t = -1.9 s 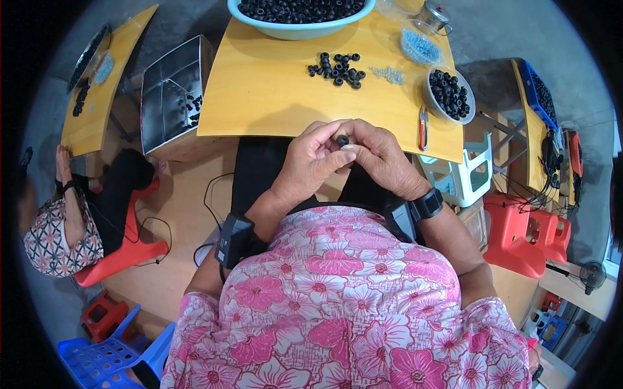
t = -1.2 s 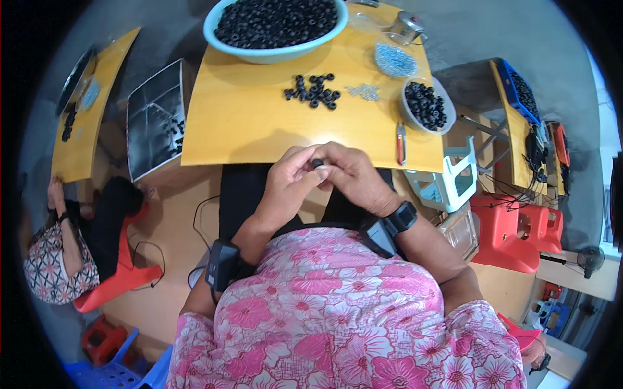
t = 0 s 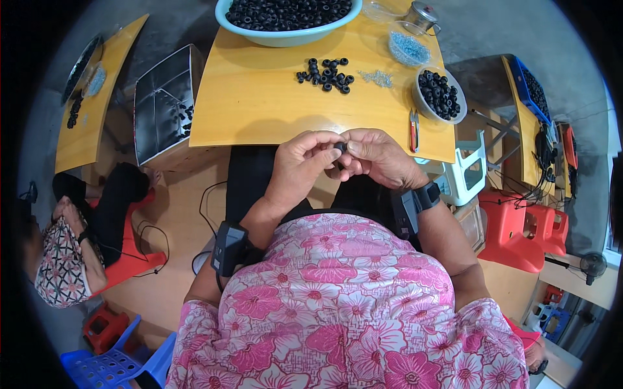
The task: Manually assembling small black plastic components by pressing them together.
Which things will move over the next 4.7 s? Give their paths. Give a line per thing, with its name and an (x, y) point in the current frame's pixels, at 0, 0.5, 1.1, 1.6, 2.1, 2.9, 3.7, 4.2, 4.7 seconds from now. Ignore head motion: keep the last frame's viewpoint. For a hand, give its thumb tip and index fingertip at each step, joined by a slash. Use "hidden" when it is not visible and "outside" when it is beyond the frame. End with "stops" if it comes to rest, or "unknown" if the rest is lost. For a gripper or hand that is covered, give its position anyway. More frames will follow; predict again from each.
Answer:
left hand: (336, 153)/(341, 141) (333, 148)/(336, 138) (330, 146)/(331, 139) (328, 145)/(330, 139) (329, 148)/(331, 139) (333, 157)/(334, 144) (343, 163)/(341, 128) (340, 160)/(339, 129) (343, 157)/(341, 125)
right hand: (350, 142)/(336, 149) (347, 137)/(341, 136) (343, 140)/(339, 137) (343, 137)/(337, 135) (344, 140)/(337, 138) (346, 145)/(333, 151) (341, 157)/(339, 139) (338, 159)/(336, 143) (339, 154)/(338, 137)

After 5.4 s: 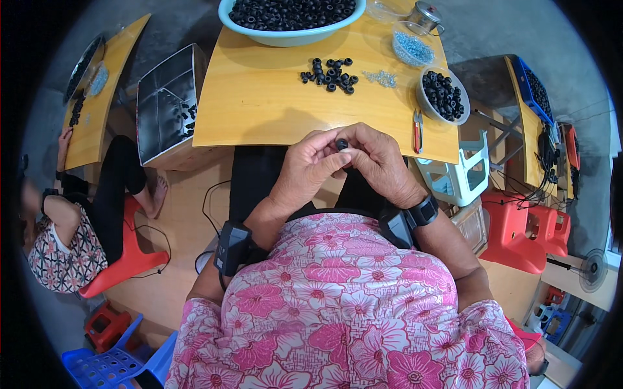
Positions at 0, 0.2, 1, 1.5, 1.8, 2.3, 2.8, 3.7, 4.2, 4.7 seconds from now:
black plastic ring: (349, 89) (349, 89) (349, 89) (349, 89) (349, 89) (349, 89) (349, 89) (349, 89) (348, 90) (348, 106)
left hand: (348, 154)/(349, 132) (346, 156)/(348, 138) (331, 146)/(342, 133) (336, 147)/(343, 133) (350, 159)/(349, 136) (348, 157)/(346, 137) (349, 158)/(348, 136) (316, 131)/(323, 121) (316, 132)/(321, 126) (324, 127)/(328, 121)
right hand: (343, 154)/(342, 141) (342, 157)/(340, 146) (339, 155)/(334, 138) (339, 156)/(335, 139) (342, 155)/(338, 140) (339, 154)/(335, 140) (341, 154)/(337, 142) (410, 85)/(411, 77) (354, 99)/(359, 92) (350, 115)/(349, 107)

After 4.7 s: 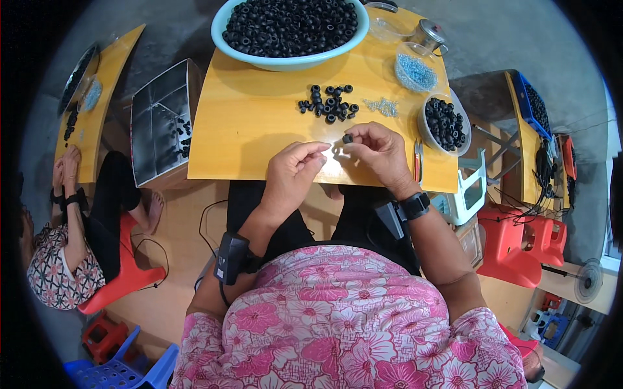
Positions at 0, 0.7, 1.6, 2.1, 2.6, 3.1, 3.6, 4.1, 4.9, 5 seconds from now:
black plastic ring: (348, 139) (337, 160) (322, 147) (322, 148) (322, 147) (328, 152) stops
left hand: (323, 160)/(326, 152) (331, 162)/(339, 158) (323, 154)/(327, 145) (322, 156)/(327, 145) (323, 153)/(329, 142) (331, 156)/(330, 152) stops
right hand: (349, 146)/(349, 136) (344, 166)/(341, 151) (380, 119)/(378, 118) (376, 124)/(375, 125) (362, 134)/(366, 138) (346, 150)/(340, 143) (343, 157)/(333, 148) (341, 153)/(334, 145) (357, 123)/(351, 113) (355, 122)/(349, 112)

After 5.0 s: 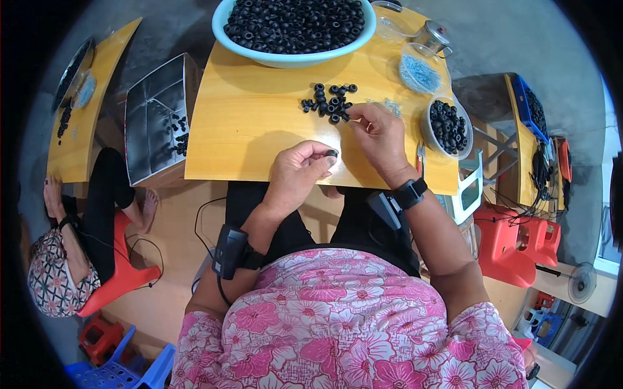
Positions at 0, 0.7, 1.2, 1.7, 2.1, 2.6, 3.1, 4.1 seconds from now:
black plastic ring: (331, 154) (331, 154) (330, 152) (329, 150) (323, 146) (321, 143) (319, 139) (330, 148)
black plastic ring: (346, 118) (346, 118) (339, 121) (341, 129) (337, 137) (330, 148) (328, 144) (341, 146)
right hand: (358, 124)/(353, 113) (351, 127)/(350, 119) (347, 124)/(348, 123) (347, 134)/(347, 129) (335, 158)/(333, 146) (334, 157)/(335, 143) (335, 157)/(332, 139) (345, 151)/(340, 140)

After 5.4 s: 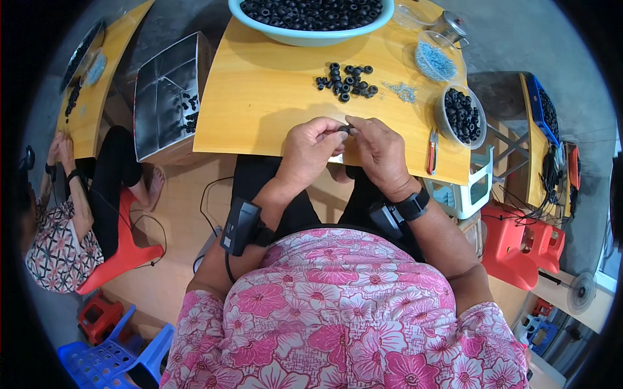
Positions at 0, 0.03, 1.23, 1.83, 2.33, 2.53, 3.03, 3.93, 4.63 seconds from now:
left hand: (339, 134)/(343, 131) (340, 134)/(343, 131) (344, 138)/(347, 132) (344, 141)/(349, 134) (347, 147)/(350, 126) (352, 149)/(355, 130) (350, 149)/(352, 127) (348, 144)/(354, 129) (351, 140)/(356, 127)
right hand: (357, 136)/(350, 121) (357, 136)/(351, 120) (359, 127)/(344, 128) (360, 132)/(347, 142) (352, 140)/(341, 139) (352, 143)/(342, 136) stops

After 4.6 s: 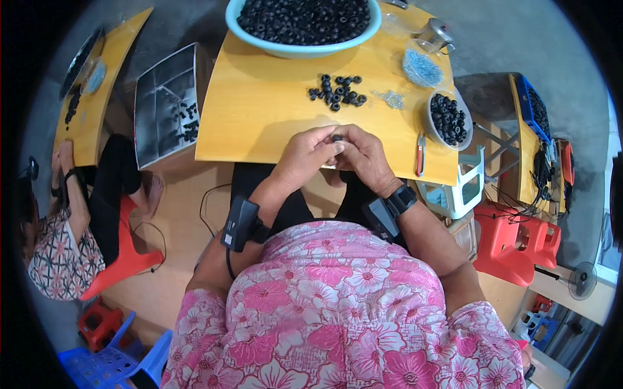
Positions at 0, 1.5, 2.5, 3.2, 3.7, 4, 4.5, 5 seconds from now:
black plastic ring: (362, 98) (358, 103) (325, 135) (324, 137) (331, 138) stops
small metal pin: hidden hidden hidden hidden (357, 115) (345, 127) (337, 133) (337, 140)
left hand: (339, 147)/(343, 134) (334, 151)/(341, 136) (324, 138)/(328, 138) (325, 139)/(330, 138) (331, 143)/(336, 138) (334, 148)/(337, 140) stops
right hand: (338, 144)/(331, 140) (365, 109)/(360, 100) (329, 147)/(324, 127) (365, 114)/(364, 113) (363, 124)/(358, 116) (353, 128)/(344, 123) (345, 134)/(344, 130) (341, 143)/(337, 132)

